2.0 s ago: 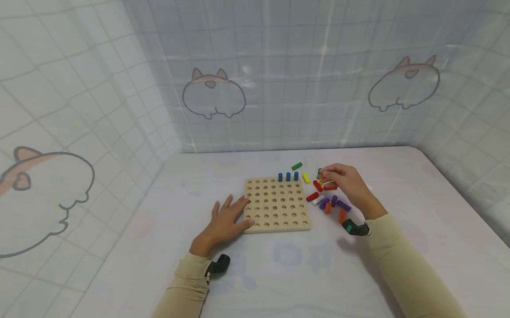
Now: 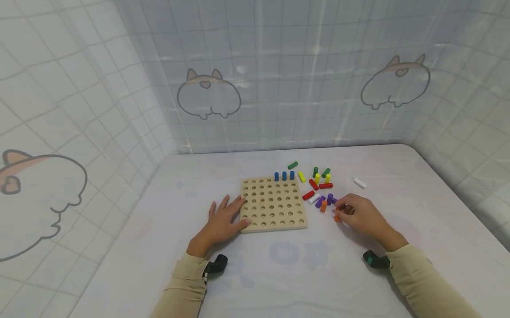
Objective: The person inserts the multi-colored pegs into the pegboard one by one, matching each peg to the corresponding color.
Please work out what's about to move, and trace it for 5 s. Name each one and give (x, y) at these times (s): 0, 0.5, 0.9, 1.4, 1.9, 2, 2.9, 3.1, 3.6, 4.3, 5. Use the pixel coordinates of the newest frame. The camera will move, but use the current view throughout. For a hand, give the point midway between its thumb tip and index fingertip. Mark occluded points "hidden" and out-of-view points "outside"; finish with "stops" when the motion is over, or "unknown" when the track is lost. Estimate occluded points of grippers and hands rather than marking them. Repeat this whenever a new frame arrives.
orange peg: (338, 216) (337, 215) (336, 214) (339, 208) (333, 196) (331, 192) (312, 182) (309, 177) (302, 175) (299, 173) (296, 177)
right hand: (330, 213) (327, 216) (326, 216) (329, 206) (328, 190) (325, 186) (306, 177) (304, 173) (296, 171) (293, 169) (290, 175)

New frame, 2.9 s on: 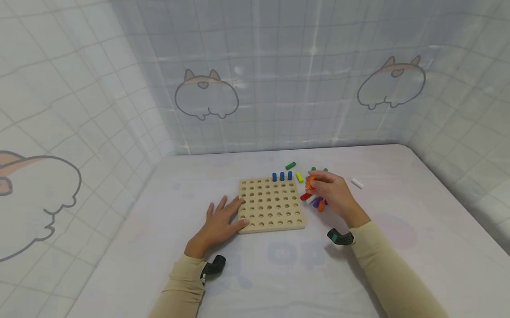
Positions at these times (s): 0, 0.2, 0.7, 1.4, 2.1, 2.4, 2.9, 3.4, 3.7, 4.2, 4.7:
orange peg: (310, 182) (307, 177) (300, 176) (296, 173) (294, 177) stops
right hand: (304, 177) (301, 173) (294, 171) (291, 169) (288, 175) (287, 176) (287, 176) (286, 177) (291, 175) (311, 179) (320, 182)

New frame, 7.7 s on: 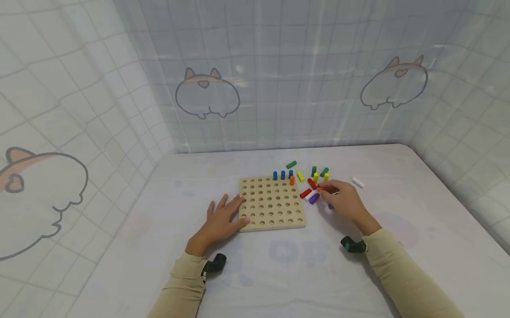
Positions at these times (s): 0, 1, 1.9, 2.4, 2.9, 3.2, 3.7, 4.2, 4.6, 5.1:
orange peg: (321, 192) (306, 176) (294, 173) (289, 174) (287, 176) (285, 179) stops
right hand: (314, 191) (301, 173) (290, 167) (282, 170) (279, 173) (278, 177) (278, 178) (278, 179) (278, 179) (286, 176)

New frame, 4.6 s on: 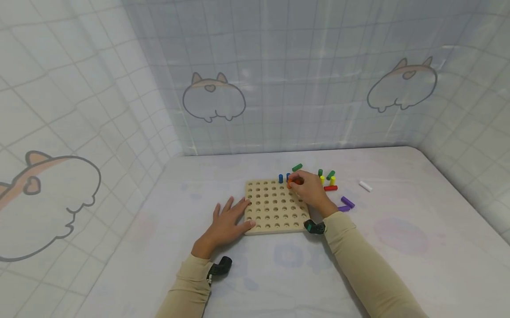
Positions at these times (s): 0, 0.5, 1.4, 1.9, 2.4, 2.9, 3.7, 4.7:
purple peg: (347, 202) (347, 202) (347, 202) (347, 202) (347, 201) (347, 200) (346, 197) (330, 179)
right hand: (283, 182) (292, 178) (334, 186) (346, 193) (341, 202) (341, 201) (339, 199) (325, 176)

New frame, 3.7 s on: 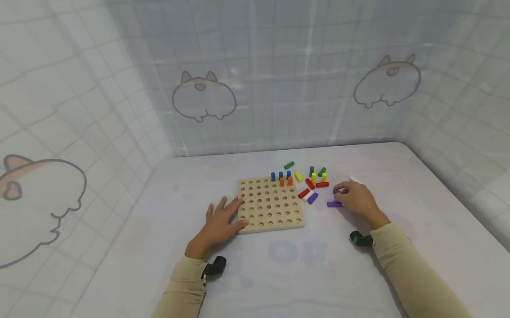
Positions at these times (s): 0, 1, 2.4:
purple peg: (337, 193) (321, 176) (295, 184)
right hand: (330, 195) (316, 173) (287, 182)

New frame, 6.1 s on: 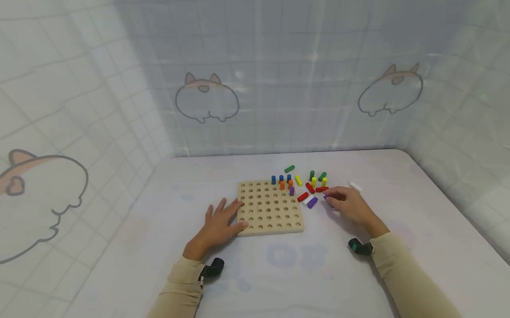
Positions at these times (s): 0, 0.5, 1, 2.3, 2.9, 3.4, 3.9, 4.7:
purple peg: (328, 198) (328, 198) (324, 196) (310, 181) (301, 179) (298, 180) (293, 180) (287, 186)
right hand: (319, 198) (322, 193) (320, 191) (305, 176) (296, 174) (293, 175) (288, 175) (280, 183)

